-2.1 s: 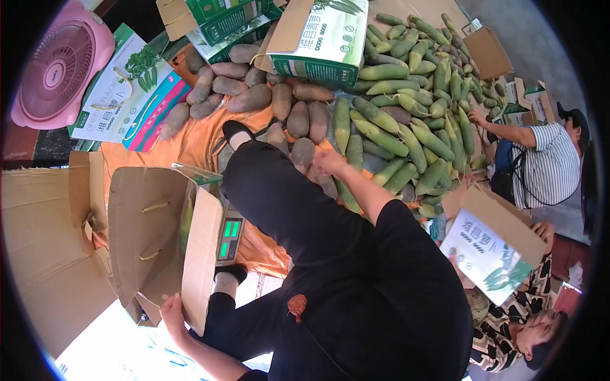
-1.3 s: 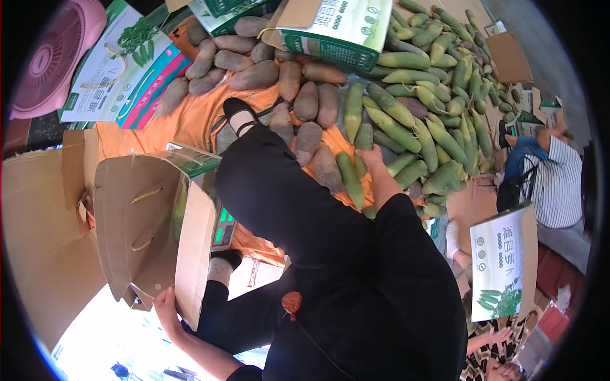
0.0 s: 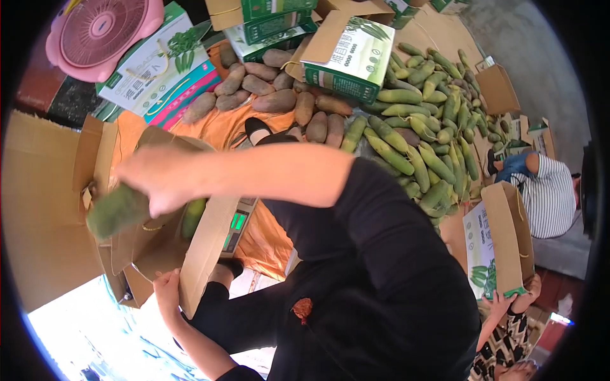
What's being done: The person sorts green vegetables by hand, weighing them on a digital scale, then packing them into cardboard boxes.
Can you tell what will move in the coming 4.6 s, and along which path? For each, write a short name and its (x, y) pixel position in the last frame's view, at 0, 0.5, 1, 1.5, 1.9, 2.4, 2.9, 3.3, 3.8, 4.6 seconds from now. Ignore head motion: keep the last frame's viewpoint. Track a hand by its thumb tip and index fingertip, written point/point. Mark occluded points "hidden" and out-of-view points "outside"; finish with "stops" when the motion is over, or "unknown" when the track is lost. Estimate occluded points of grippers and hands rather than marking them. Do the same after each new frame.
open cardboard gift box with rope handles: (176, 229) (175, 214) (172, 217) (172, 213) (178, 218) (180, 218) (181, 219) (175, 222) (174, 214) (172, 218)
green radish: (119, 210) (168, 203) (199, 198) stops
green radish with pale tip: (388, 134) (388, 134) (388, 134) (388, 134) (382, 134) (359, 119) (208, 110) (196, 155) (189, 192) (189, 192)
right hand: (154, 210)/(132, 185) (174, 244)/(165, 237) (306, 107)/(307, 99) (399, 150)/(413, 145) (388, 151)/(389, 155) (371, 104)/(370, 109) (209, 80)/(199, 89) (151, 199)/(151, 193) (329, 144)/(327, 144) (356, 194)/(360, 187)

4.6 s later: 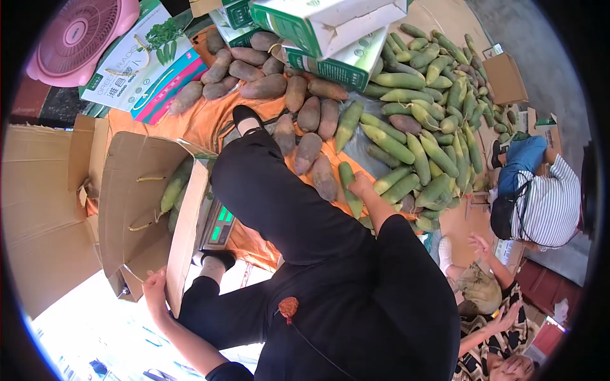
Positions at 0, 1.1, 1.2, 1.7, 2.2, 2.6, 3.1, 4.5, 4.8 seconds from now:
open cardboard gift box with rope handles: (157, 217) (160, 220) (161, 221) (161, 216) (161, 230) (162, 219) (164, 218) (165, 218) (165, 223)
green radish: (350, 188) (279, 95) (225, 91) (140, 244) (170, 244) stops
green radish: (348, 125) (348, 125) (348, 125) (348, 125) (348, 125) (348, 125) (348, 125) (267, 86) (157, 156)
left hand: (160, 270)/(166, 270) (162, 275)/(165, 272) (162, 274)/(166, 272) (163, 273)/(167, 278) (163, 272)/(168, 279) stops
right hand: (350, 185)/(355, 178) (281, 119)/(279, 81) (228, 121)/(215, 72) (145, 250)/(131, 242) (131, 251)/(118, 235) (311, 123)/(312, 117) (340, 155)/(341, 154) (280, 123)/(275, 98) (168, 175)/(142, 153)

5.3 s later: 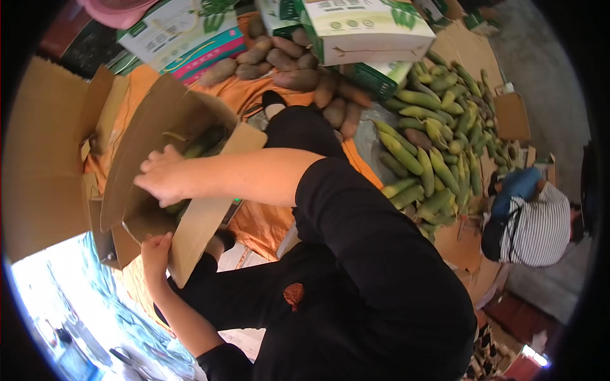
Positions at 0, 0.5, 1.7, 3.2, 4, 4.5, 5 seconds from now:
open cardboard gift box with rope handles: (181, 176) (182, 179) (181, 179) (170, 185) (181, 173) (180, 175) (185, 181)
green radish: (174, 202) (176, 189) stops
long green radish: (400, 152) hidden (399, 155) (174, 162) (196, 150) stops
green radish with root tail: hidden hidden hidden hidden (358, 172) (361, 165) (362, 147)
left hand: (169, 234)/(169, 242) (166, 233)/(170, 243) (166, 231)/(172, 236) (167, 235)/(171, 235) (165, 232)/(169, 230) stops
right hand: (159, 198)/(151, 186) (296, 74)/(292, 62) (395, 153)/(395, 138) (182, 165)/(155, 158) (339, 137)/(338, 129) (359, 177)/(365, 172) (354, 166)/(364, 154)

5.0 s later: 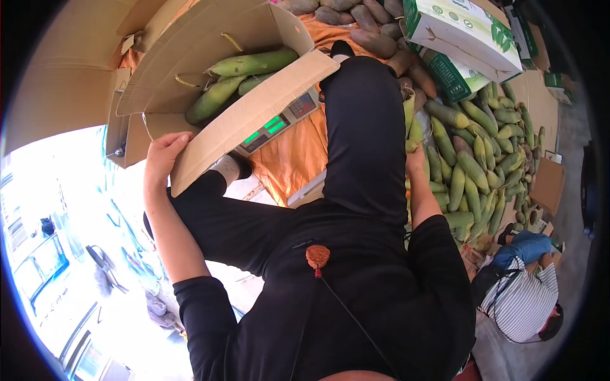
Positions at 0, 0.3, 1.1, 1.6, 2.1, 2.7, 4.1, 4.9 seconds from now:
open cardboard gift box with rope handles: (229, 90) (227, 86) (226, 84) (214, 88) (225, 85) (229, 92) (226, 88) (122, 122)
green radish with root tail: (414, 133) (414, 136) (448, 54) (203, 77) (218, 82) stops
left hand: (185, 136)/(190, 136) (186, 136)/(189, 135) (188, 138)/(191, 136) (187, 138)/(191, 138) (185, 135)/(189, 136) (174, 136)/(179, 137) (163, 129)/(164, 130) (70, 177)/(74, 184)
right hand: (399, 148)/(412, 141) (399, 152)/(411, 143) (459, 68)/(474, 51) (218, 68)/(211, 35) (295, 0)/outside (291, 23)/(295, 11) (284, 20)/(280, 16) outside

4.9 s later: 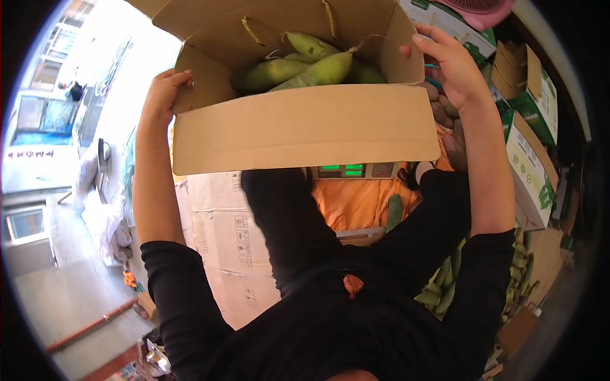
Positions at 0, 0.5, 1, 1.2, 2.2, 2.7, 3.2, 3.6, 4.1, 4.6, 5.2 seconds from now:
open cardboard gift box with rope handles: (300, 86) (200, 186) (230, 260) (237, 248) (237, 248) hidden hidden hidden hidden hidden hidden
green and white cardboard gift box: (530, 170) (530, 170) (530, 170) (530, 170) (541, 185) (547, 200) (546, 194) (542, 190) (544, 192) (556, 237) (545, 165)
left hand: (189, 73)/(188, 83) (145, 205)/(147, 209) (195, 265)/(194, 264) (198, 250)/(196, 249) (172, 172)/(168, 162) (347, 111)/(358, 95) (414, 132)/(428, 122) (396, 126)/(408, 114) (394, 132)/(400, 126) (390, 137)/(397, 132) (374, 114)/(369, 90)
right hand: (416, 35)/(407, 28) (235, 152)/(244, 131) (249, 229)/(246, 227) (222, 193)/(218, 186) (499, 166)/(502, 159) (517, 237)/(529, 229) (509, 176)/(519, 173) (500, 158)/(510, 164) (514, 157)/(518, 165) (542, 262)/(540, 266) (561, 258)/(563, 241)

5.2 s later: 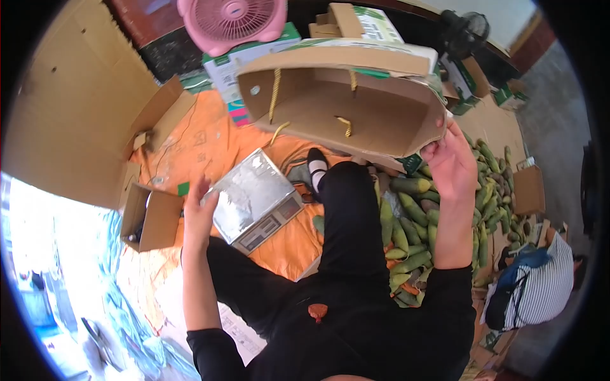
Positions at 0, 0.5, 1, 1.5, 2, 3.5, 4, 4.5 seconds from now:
green and white cardboard gift box: (343, 100) (236, 174) (241, 188) (247, 185) (243, 186) (239, 185) stops
green radish: (399, 235) (399, 235) (399, 235) (399, 235) (399, 235) (355, 126) (246, 175) hidden
left hand: (213, 192)/(203, 177) (179, 210)/(183, 206) (187, 215)/(187, 208) (181, 219)/(183, 215) stops
right hand: (450, 133)/(438, 119) (295, 101)/(292, 108) (288, 150)/(291, 145) (290, 147)/(284, 144) (359, 169)/(357, 166) (348, 144)/(357, 117) (238, 180)/(230, 171) (233, 176)/(228, 169)

